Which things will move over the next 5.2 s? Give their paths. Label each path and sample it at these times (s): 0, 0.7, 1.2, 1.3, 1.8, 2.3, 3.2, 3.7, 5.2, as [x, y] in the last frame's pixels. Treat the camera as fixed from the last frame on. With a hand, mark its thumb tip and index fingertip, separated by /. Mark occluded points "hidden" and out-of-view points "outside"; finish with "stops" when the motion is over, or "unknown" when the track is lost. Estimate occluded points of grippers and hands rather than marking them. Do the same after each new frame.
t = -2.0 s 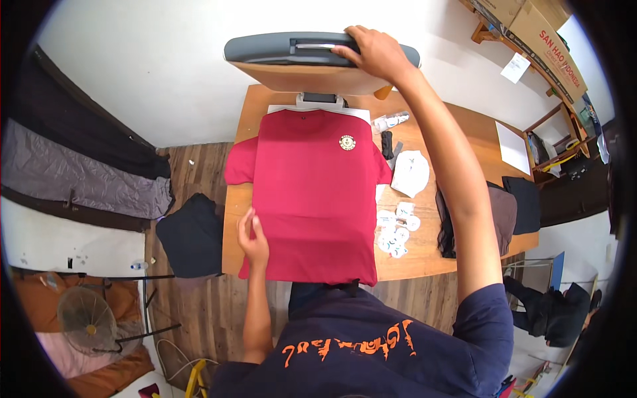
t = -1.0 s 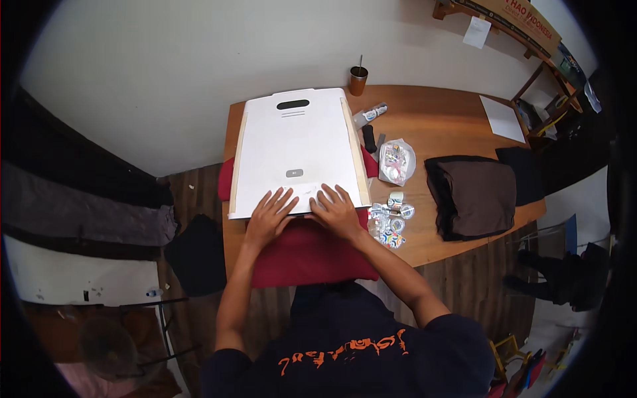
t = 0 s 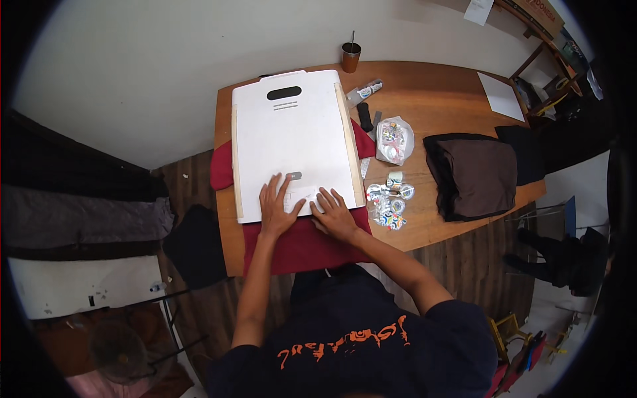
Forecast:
white plastic bag of colorful scraps: [394, 140] [394, 140] [394, 140] [394, 140] [401, 139] [332, 158] [323, 167] stops
right hand: [314, 217]/[310, 202] [316, 222]/[312, 205] [391, 169]/[380, 176] [388, 167]/[378, 174] [391, 169]/[383, 173] [334, 197]/[329, 207] [382, 196]/[383, 187] [386, 198]/[390, 188] [368, 199]/[368, 192]

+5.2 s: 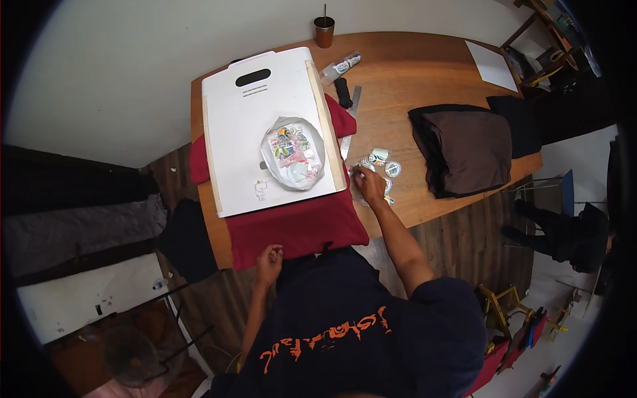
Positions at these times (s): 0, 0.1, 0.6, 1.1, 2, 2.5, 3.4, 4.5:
small black scissors: [358, 173] [357, 176] [380, 175] [382, 181] [353, 159] [341, 176] [343, 177] [325, 194]
colorful panda transfer sticker: hidden hidden [364, 161] [357, 171] [299, 194] [305, 193] [298, 187] [298, 181]
left hand: [276, 250]/[276, 248] [276, 250]/[276, 247] [293, 236]/[293, 233] [307, 222]/[307, 218] [298, 199]/[296, 188] [302, 195]/[298, 183] [297, 186]/[295, 172] [299, 183]/[292, 163]
right hand: [354, 176]/[353, 168] [352, 179]/[351, 170] [364, 170]/[364, 164] [355, 177]/[367, 167] [330, 158]/[340, 159] [325, 180]/[334, 175] [326, 182]/[334, 176] [325, 194]/[316, 201]

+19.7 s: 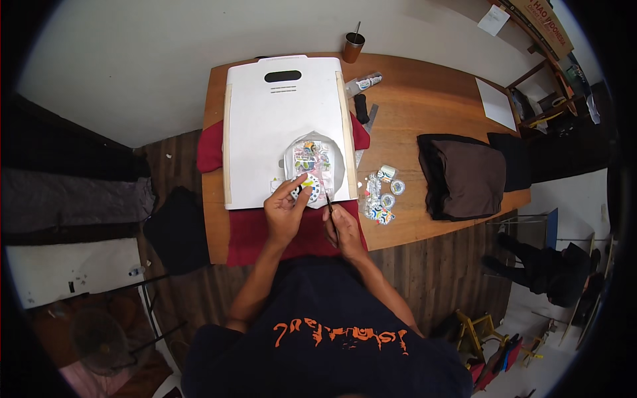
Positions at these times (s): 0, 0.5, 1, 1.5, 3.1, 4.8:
colorful panda transfer sticker: [307, 188] [310, 190] [313, 193] hidden [315, 197] [314, 198]

